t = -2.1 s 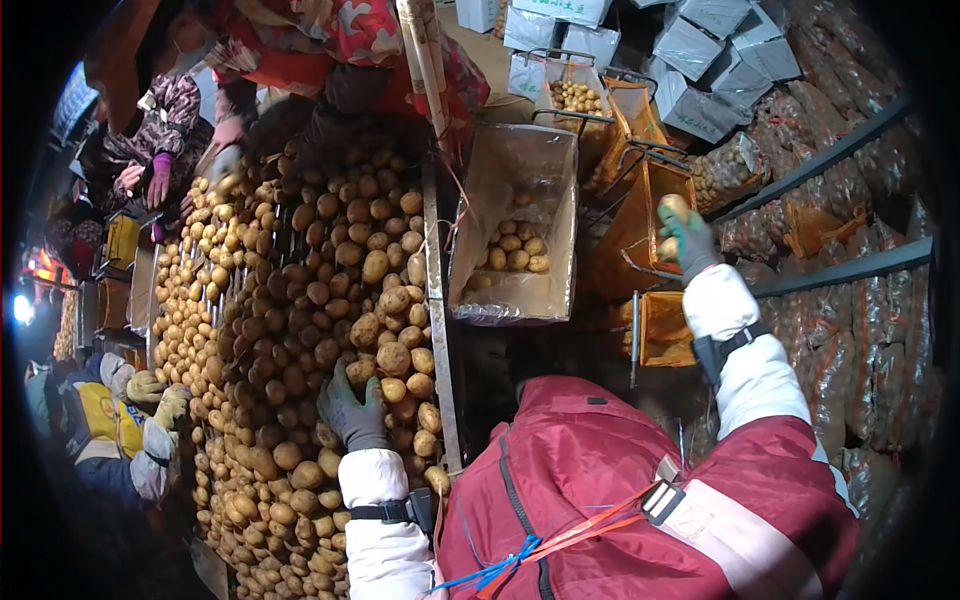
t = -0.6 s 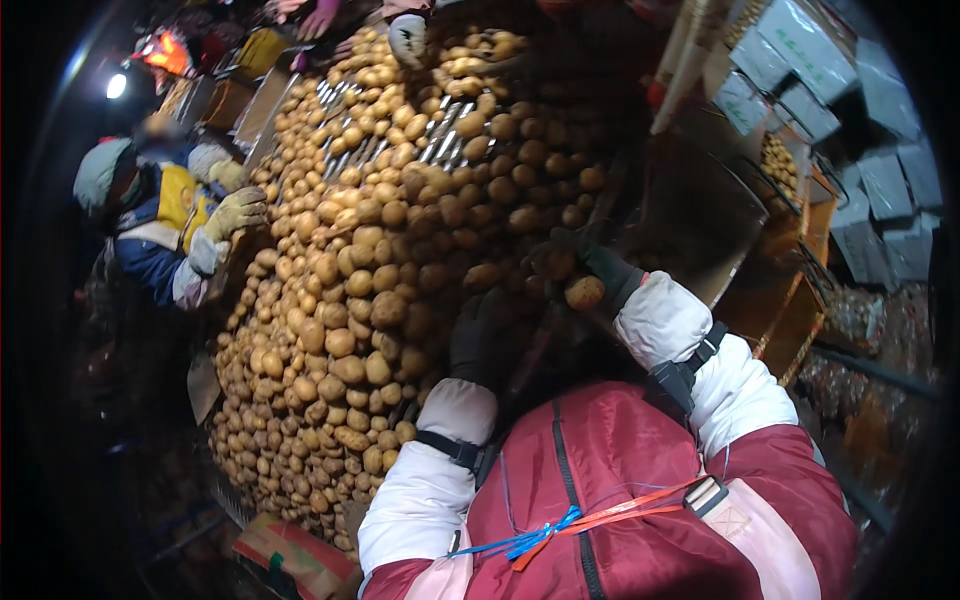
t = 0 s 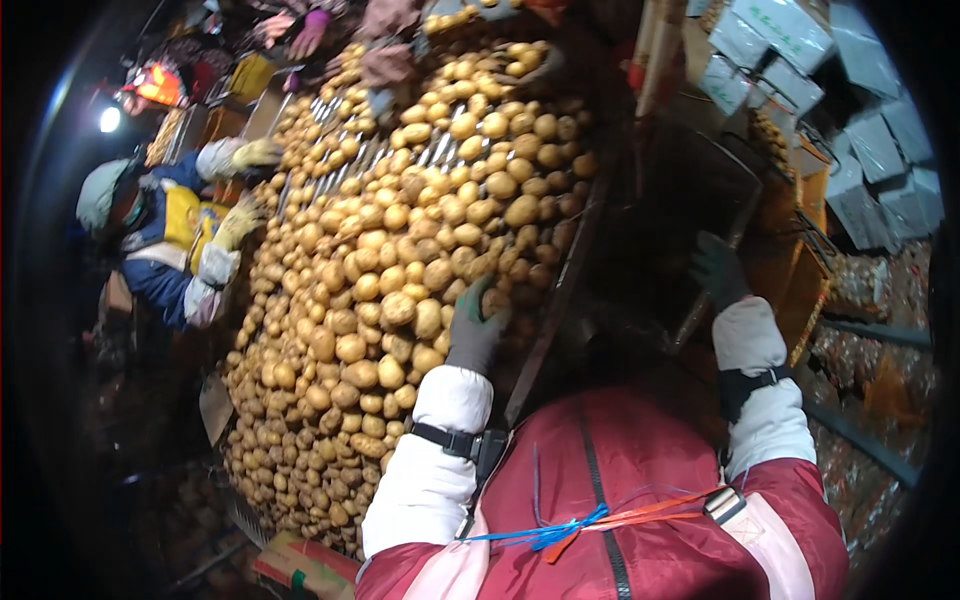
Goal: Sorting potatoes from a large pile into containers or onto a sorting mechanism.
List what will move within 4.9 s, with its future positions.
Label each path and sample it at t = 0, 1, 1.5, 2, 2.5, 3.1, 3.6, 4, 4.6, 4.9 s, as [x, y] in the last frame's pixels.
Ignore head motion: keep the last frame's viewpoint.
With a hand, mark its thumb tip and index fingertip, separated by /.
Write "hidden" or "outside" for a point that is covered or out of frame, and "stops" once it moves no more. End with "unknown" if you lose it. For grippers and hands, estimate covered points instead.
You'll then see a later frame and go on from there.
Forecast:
potato: hidden [569, 325] [594, 316] [786, 334] [776, 311] hidden hidden hidden hidden hidden
potato: hidden [399, 296] [562, 290] [794, 302] hidden hidden hidden hidden hidden hidden
potato: hidden hidden hidden hidden hidden hidden [520, 217] [541, 199] [600, 300] [667, 261]
left hand: [505, 310]/[487, 277] [381, 302]/[382, 286] [471, 290]/[477, 276] [512, 257]/[518, 244] [511, 268]/[518, 256] [474, 244]/[468, 239] [453, 270]/[444, 252] [495, 280]/[483, 252] [547, 270]/[545, 245] [492, 255]/[475, 229]
right hand: [712, 239]/[700, 234] [538, 303]/[526, 315] [575, 263]/[558, 298] [808, 300]/[790, 296] [790, 272]/[776, 283] [598, 241]/[586, 233] [522, 225]/[513, 206] [535, 174]/[527, 196] [577, 286]/[561, 279] [647, 231]/[639, 225]

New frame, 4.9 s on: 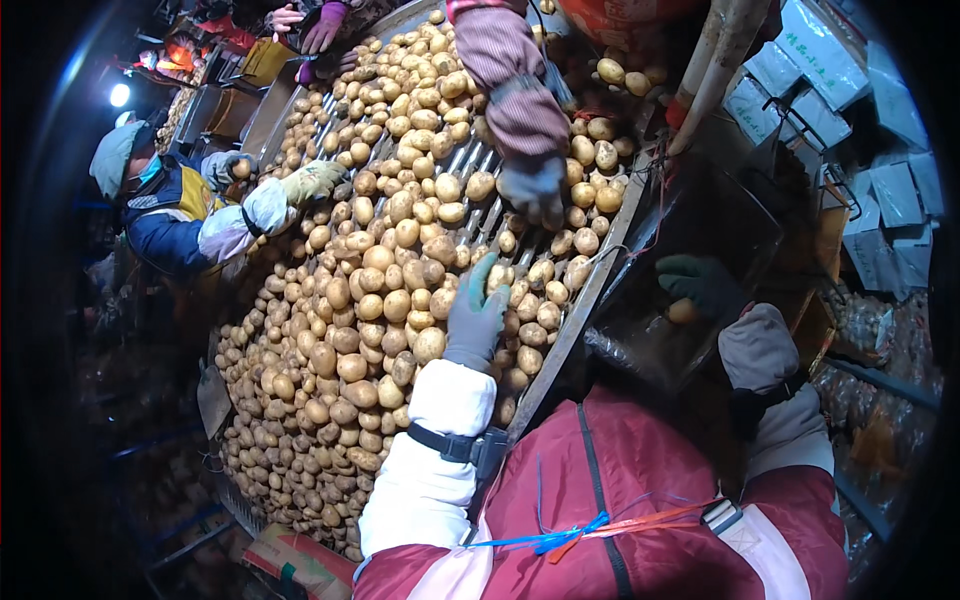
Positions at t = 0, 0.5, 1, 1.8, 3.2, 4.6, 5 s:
potato: hidden hidden [562, 195] [631, 306] hidden hidden hidden
handful of potatoes: hidden hidden hidden hidden hidden [587, 169] [658, 248]
left hand: [505, 288]/[491, 257] [443, 333]/[431, 310] [495, 250]/[486, 227] [614, 287]/[608, 243] [468, 317]/[437, 284] [470, 318]/[440, 289] [460, 313]/[428, 281]
right hand: [667, 278]/[659, 268] [566, 181]/[570, 155] [561, 180]/[557, 178] [610, 263]/[588, 273] [554, 167]/[541, 142] [572, 148]/[559, 166] [687, 225]/[660, 230]

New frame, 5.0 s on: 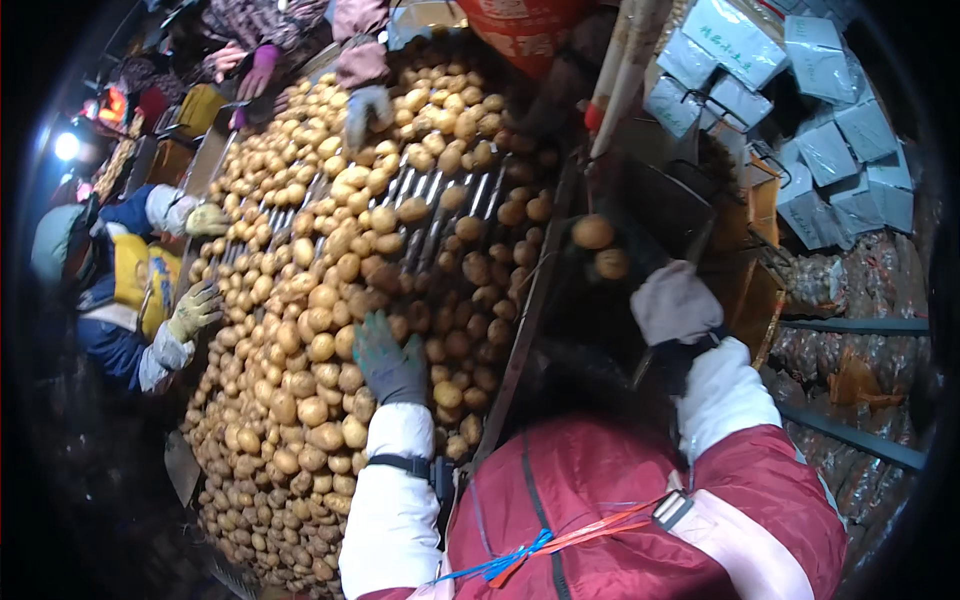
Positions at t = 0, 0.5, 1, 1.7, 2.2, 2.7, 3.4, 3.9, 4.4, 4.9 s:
potato: hidden hidden hidden [480, 224] [490, 278] [506, 313] [498, 316] [510, 356] [597, 335] hidden
potato: hidden hidden hidden hidden hidden hidden [401, 278] [468, 334] [576, 298] hidden
left hand: [416, 339]/[380, 311] [423, 339]/[390, 311] [428, 334]/[410, 304] [404, 219]/[391, 208] [411, 302]/[391, 277] [376, 280]/[362, 277] [411, 289]/[381, 260] [447, 362]/[423, 325] [382, 384]/[358, 358] [392, 378]/[366, 353]
right hand: [627, 221]/[600, 230] [539, 244]/[528, 237] [420, 215]/[422, 197] [484, 191]/[463, 207] [476, 253]/[465, 269] [484, 298]/[467, 296] [462, 283]/[444, 290] [462, 301]/[441, 324] [600, 271]/[564, 294] [652, 251]/[638, 235]

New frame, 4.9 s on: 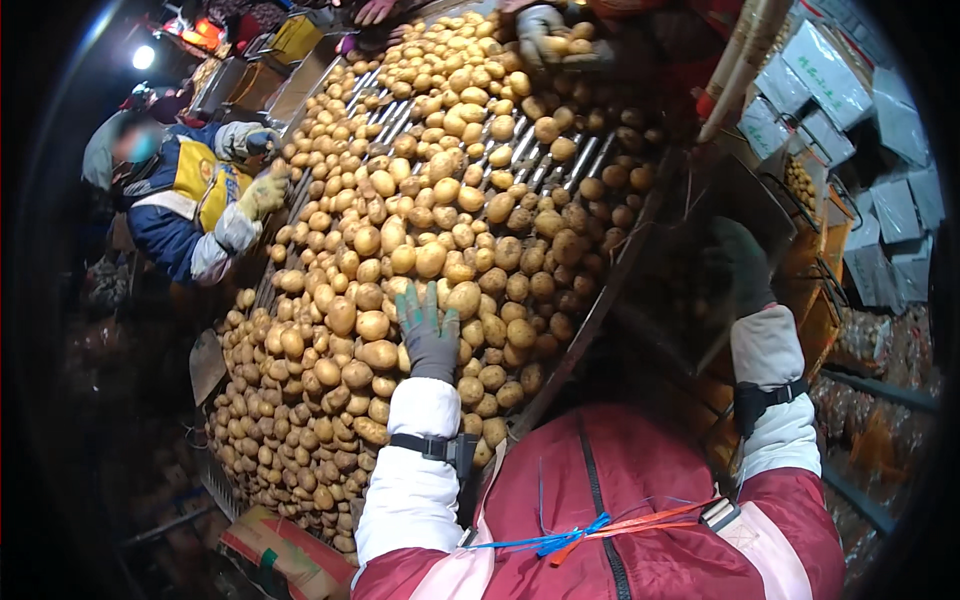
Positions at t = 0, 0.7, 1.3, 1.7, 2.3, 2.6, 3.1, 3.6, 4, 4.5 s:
potato: hidden [577, 240] [589, 327] [716, 313] [823, 355] hidden hidden hidden hidden hidden
potato: hidden [468, 291] [567, 293] [718, 280] hidden hidden hidden hidden hidden hidden
potato: hidden hidden hidden hidden hidden hidden hidden [698, 271] [710, 266] [818, 349]
left hand: [453, 316]/[434, 285] [481, 308]/[458, 266] [532, 296]/[533, 274] [461, 276]/[460, 254] [459, 268]/[454, 245] [552, 313]/[551, 274] [563, 326]/[558, 288] [561, 325]/[557, 287] [564, 320]/[558, 283] [558, 316]/[557, 287]
right hand: [728, 239]/[717, 221] [563, 229]/[555, 228] [565, 272]/[551, 294] [728, 271]/[705, 282] [828, 342]/[829, 345] [757, 251]/[751, 245] [687, 248]/[692, 251] [691, 260]/[688, 267] [728, 246]/[697, 248] [828, 328]/[819, 325]

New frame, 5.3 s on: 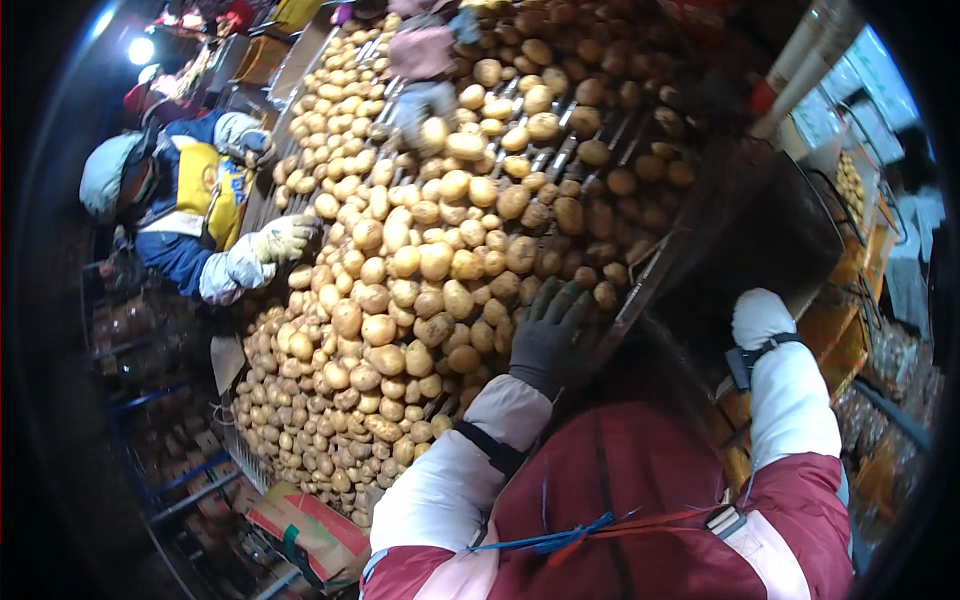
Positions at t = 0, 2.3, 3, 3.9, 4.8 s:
potato: hidden hidden [428, 380] [464, 401] [529, 393]
left hand: [591, 324]/[584, 296] [516, 264]/[529, 241] [415, 370]/[429, 347] [452, 388]/[455, 372] [485, 368]/[484, 336]
right hand: [737, 304]/[740, 298] [781, 230]/[765, 213] [512, 340]/[513, 330] [477, 395]/[458, 379] [506, 365]/[491, 378]

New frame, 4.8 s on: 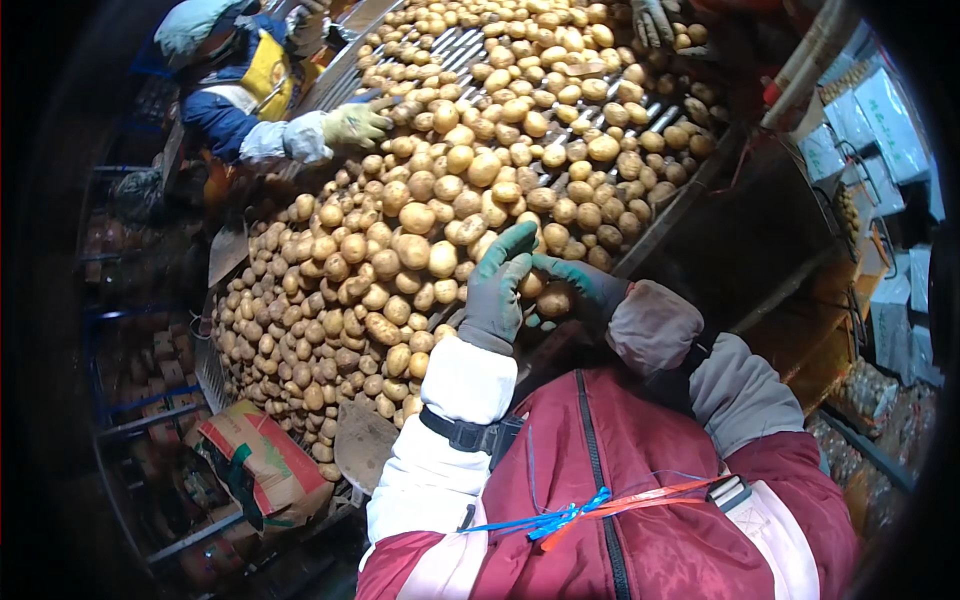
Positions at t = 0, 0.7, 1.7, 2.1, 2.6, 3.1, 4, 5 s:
green and grey work glove: hidden hidden [607, 298] [676, 220] [680, 239] [682, 260] [633, 244] [518, 272]
left hand: [522, 256]/[525, 229] [517, 208]/[579, 199] [631, 279]/[655, 248] outside unknown
right hand: [538, 263]/[517, 282] [708, 226]/[700, 201] [638, 202]/[632, 212] [698, 152]/[687, 166] [704, 166]/[698, 183] [705, 186]/[696, 208] [654, 173]/[632, 167] [566, 238]/[566, 240]

